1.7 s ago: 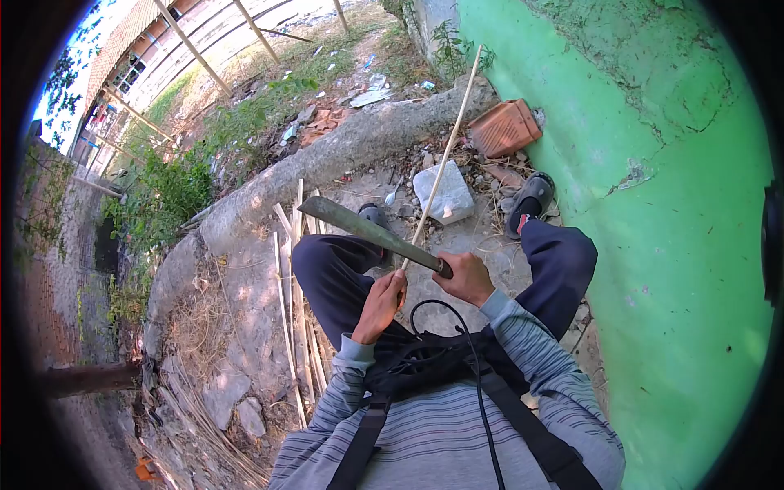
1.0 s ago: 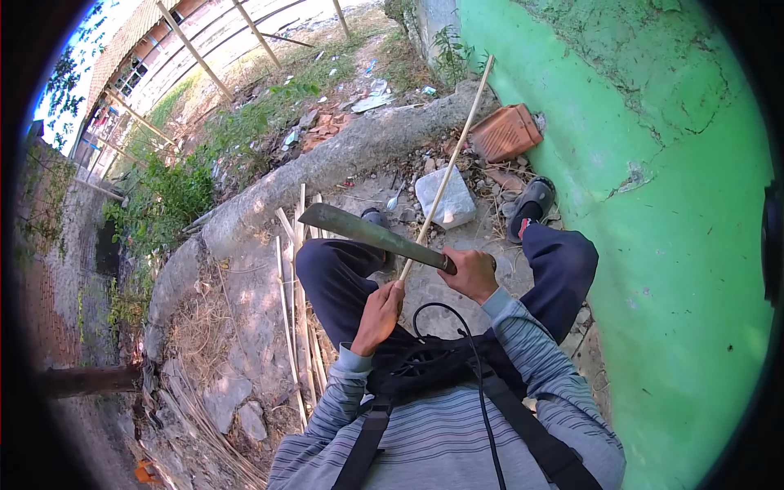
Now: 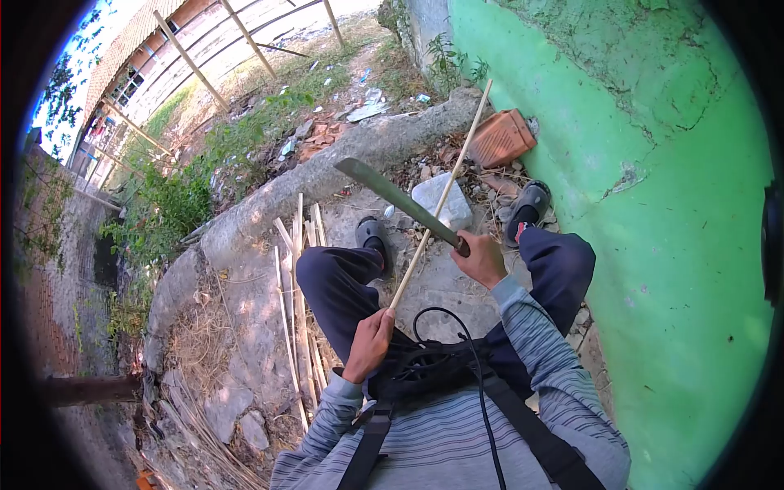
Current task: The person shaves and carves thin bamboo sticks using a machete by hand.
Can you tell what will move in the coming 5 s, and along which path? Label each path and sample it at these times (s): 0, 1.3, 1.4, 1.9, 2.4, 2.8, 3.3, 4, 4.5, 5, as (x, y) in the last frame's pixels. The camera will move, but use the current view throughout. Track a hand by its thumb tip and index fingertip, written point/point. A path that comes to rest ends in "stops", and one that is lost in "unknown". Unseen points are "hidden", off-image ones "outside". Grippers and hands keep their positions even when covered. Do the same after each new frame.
machete: (402, 205) (427, 176) (428, 171) (458, 172) (451, 179) (412, 233) (405, 245) (414, 234) (424, 235) (453, 218)
thin shaved bamboo stick: (441, 206) (421, 239) (420, 238) (446, 235) (459, 210) (458, 226) (460, 231) (457, 235) (459, 245) (449, 261)
left hand: (390, 312)/(390, 328) (361, 349)/(357, 366) (360, 347)/(356, 364) (379, 337)/(371, 330) (423, 264)/(419, 282) (430, 267)/(423, 284) (429, 272)/(424, 288) (427, 280)/(418, 298) (424, 291)/(415, 307) (410, 308)/(401, 324)
right hand: (450, 252)/(456, 240) (465, 226)/(473, 222) (457, 227)/(464, 227) (444, 228)/(449, 235) (452, 239)/(462, 250) (454, 278)/(459, 274) (453, 284)/(460, 280) (456, 276)/(463, 273) (467, 273)/(473, 271) (480, 262)/(486, 261)

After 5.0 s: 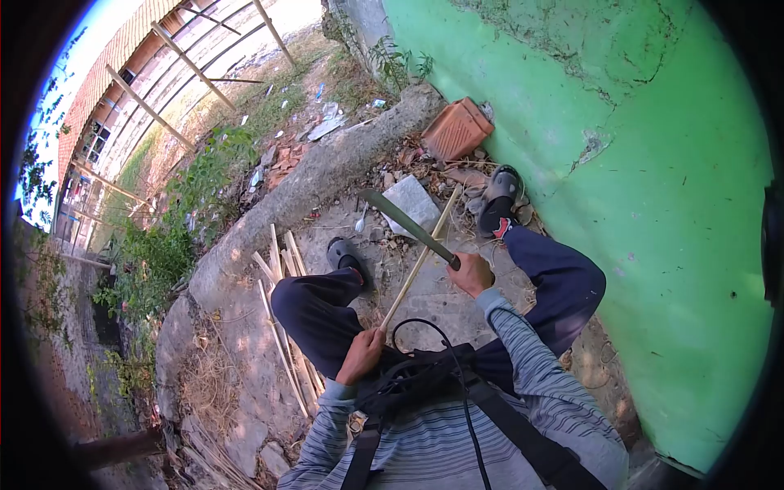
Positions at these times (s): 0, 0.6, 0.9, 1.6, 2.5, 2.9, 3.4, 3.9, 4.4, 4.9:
machete: (412, 227) (399, 238) (400, 232) (412, 222) (412, 245) (406, 255) (386, 263) (376, 275) (375, 258) (366, 274)
thin shaved bamboo stick: (413, 272) (407, 282) (401, 290) (398, 300) (400, 312) (394, 310) (412, 280) (412, 278) (403, 277) (404, 274)
left hand: (382, 327)/(377, 343) (375, 343)/(372, 360) (371, 351)/(367, 367) (365, 357)/(359, 373) (364, 370)/(359, 385) (357, 369)/(355, 387) (391, 318)/(389, 334) (396, 314)/(394, 334) (392, 311)/(388, 333) (392, 308)/(387, 330)
right hand: (447, 265)/(455, 263) (442, 277)/(447, 272) (442, 271)/(444, 266) (447, 259)/(450, 252) (448, 278)/(451, 273) (443, 290)/(448, 288) (429, 299)/(435, 295) (427, 303)/(433, 296) (425, 289)/(431, 283) (422, 295)/(429, 290)

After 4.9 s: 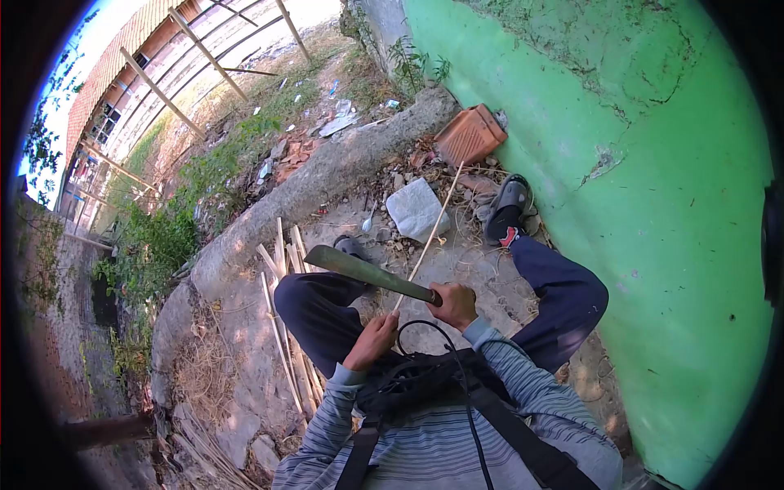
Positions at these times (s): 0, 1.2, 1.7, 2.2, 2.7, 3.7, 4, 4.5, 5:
machete: (374, 274) (399, 229) (398, 226) (393, 230) (445, 207) (447, 300) (446, 302) (448, 301) (452, 305)
thin shaved bamboo stick: (412, 277) (405, 280) (398, 282) (388, 289) (290, 338) (226, 402) (203, 419) (236, 397) (236, 397)
left hand: (397, 311)/(392, 332) (382, 334)/(377, 352) (376, 339)/(372, 354) (369, 348)/(365, 361) (297, 383)/(296, 394) (241, 409)/(239, 411) (212, 432)/(206, 429) (303, 404)/(304, 406) (338, 410)/(320, 413)
right hand: (428, 300)/(435, 294) (443, 267)/(449, 260) (439, 269)/(443, 260) (437, 261)/(442, 255) (462, 248)/(470, 249) (465, 324)/(476, 316) (468, 324)/(476, 315) (470, 328)/(481, 323) (473, 330)/(483, 327)

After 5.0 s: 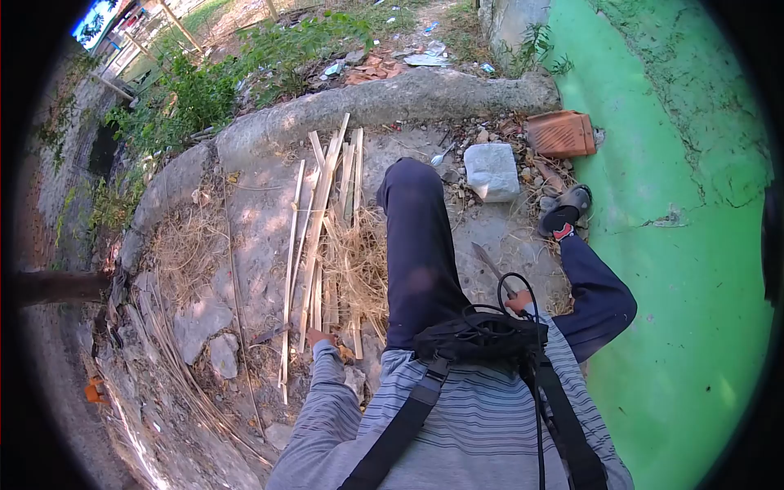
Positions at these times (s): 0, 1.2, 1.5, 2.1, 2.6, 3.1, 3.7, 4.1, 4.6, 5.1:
flat split bamboo strip: (315, 229) (318, 218) (318, 220) (260, 201) (249, 64) (336, 156) (332, 157) (305, 140) (321, 152) (303, 122)
left hand: (334, 334)/(311, 331) (317, 327)/(306, 326) (313, 326)/(307, 326) (184, 287)/(180, 293) (186, 218)/(180, 238) (314, 237)/(327, 255) (328, 222)/(331, 241) (312, 233)/(311, 251) (299, 236)/(281, 220) (250, 162)/(230, 157)

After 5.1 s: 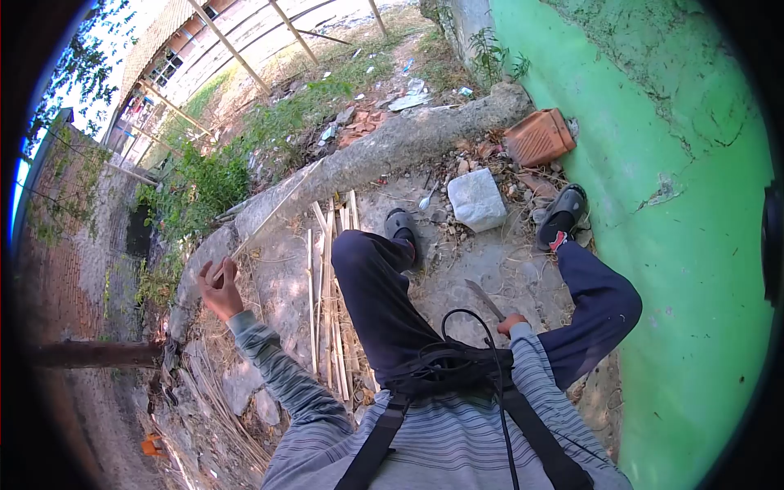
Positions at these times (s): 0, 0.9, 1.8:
flat split bamboo strip: (272, 214) (237, 208) (276, 245)
left hand: (228, 260)/(216, 258) (128, 223)/(112, 218) (73, 352)/(114, 309)

